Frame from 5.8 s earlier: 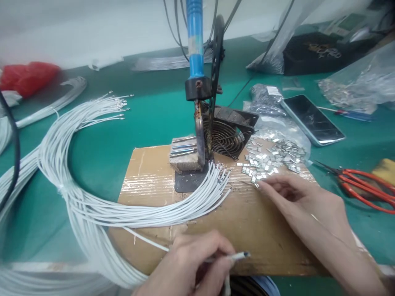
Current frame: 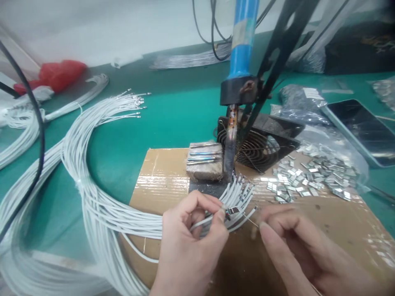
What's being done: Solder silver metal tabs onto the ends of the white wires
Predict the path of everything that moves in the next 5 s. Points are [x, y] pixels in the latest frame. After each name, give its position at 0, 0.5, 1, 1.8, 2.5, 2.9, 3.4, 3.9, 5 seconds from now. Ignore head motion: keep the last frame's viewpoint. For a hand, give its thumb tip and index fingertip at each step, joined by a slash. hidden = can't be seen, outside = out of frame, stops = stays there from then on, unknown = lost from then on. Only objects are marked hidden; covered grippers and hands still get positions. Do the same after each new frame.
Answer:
white wire: [202, 222] [204, 211] [203, 200] [200, 197] [200, 199] stops
silver metal tab: [233, 211] [232, 197] [229, 186] stops
thin solder wire: hidden hidden hidden [272, 242] [243, 201] [275, 248] [243, 199] [242, 198] [293, 238]
left hand: [225, 215]/[224, 222] [224, 203]/[222, 210] [224, 193]/[221, 197] [223, 186]/[222, 191] [223, 189]/[221, 194] [224, 188]/[223, 193] [224, 187]/[222, 194] [223, 190]/[221, 195] [222, 192]/[222, 198]

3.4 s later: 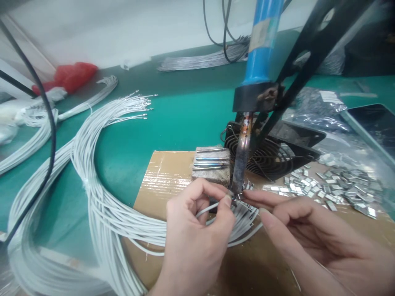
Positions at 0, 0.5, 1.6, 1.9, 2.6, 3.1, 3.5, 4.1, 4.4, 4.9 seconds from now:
thin solder wire: [254, 212] [253, 211] [314, 264] [311, 262] [308, 260] [307, 258] [305, 258] [303, 254] [301, 258] [300, 254]
right hand: [259, 211]/[269, 233] [258, 211]/[267, 234] [254, 214]/[266, 232] [255, 215]/[265, 235] [254, 216]/[265, 230] [254, 215]/[258, 226] [256, 213]/[257, 218] [252, 212]/[257, 223] [258, 216]/[257, 220] [251, 212]/[257, 223]

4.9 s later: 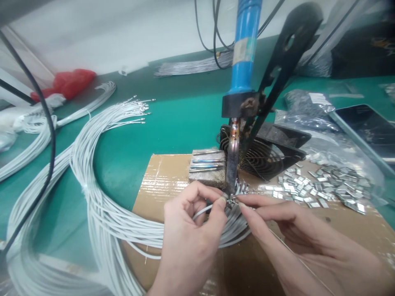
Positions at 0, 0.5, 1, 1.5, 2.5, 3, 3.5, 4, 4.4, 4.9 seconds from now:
white wire: [203, 211] [204, 212] [205, 221] [217, 266] hidden hidden hidden hidden hidden hidden
silver metal tab: [233, 200] [233, 200] [236, 209] [249, 241] hidden hidden hidden hidden hidden hidden
thin solder wire: [289, 249] [290, 250] [297, 265] [312, 293] hidden hidden hidden [310, 268] [293, 252] [295, 254]
yellow sponge: hidden hidden hidden hidden hidden outside outside [233, 212] [226, 222] [228, 215]
left hand: [223, 197]/[223, 206] [224, 198]/[224, 207] [228, 206]/[226, 215] [248, 256]/[234, 261] unknown
right hand: [244, 211]/[250, 221] [245, 210]/[250, 224] [249, 218]/[244, 222] [257, 228]/[257, 255] outside/[358, 259] outside unknown

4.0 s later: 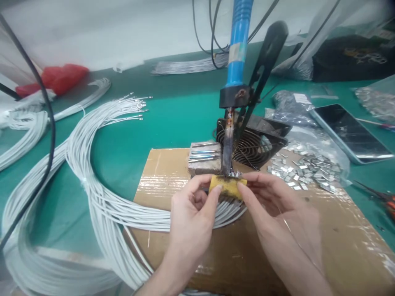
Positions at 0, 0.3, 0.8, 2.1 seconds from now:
thin solder wire: [290, 233] [277, 221] [278, 222] [287, 267]
left hand: [222, 187]/[222, 183] [215, 196]/[222, 191] [216, 189]/[221, 182] [172, 223]/[178, 213]
right hand: [239, 185]/[242, 181] [241, 190]/[236, 187] [238, 189]/[242, 182] unknown

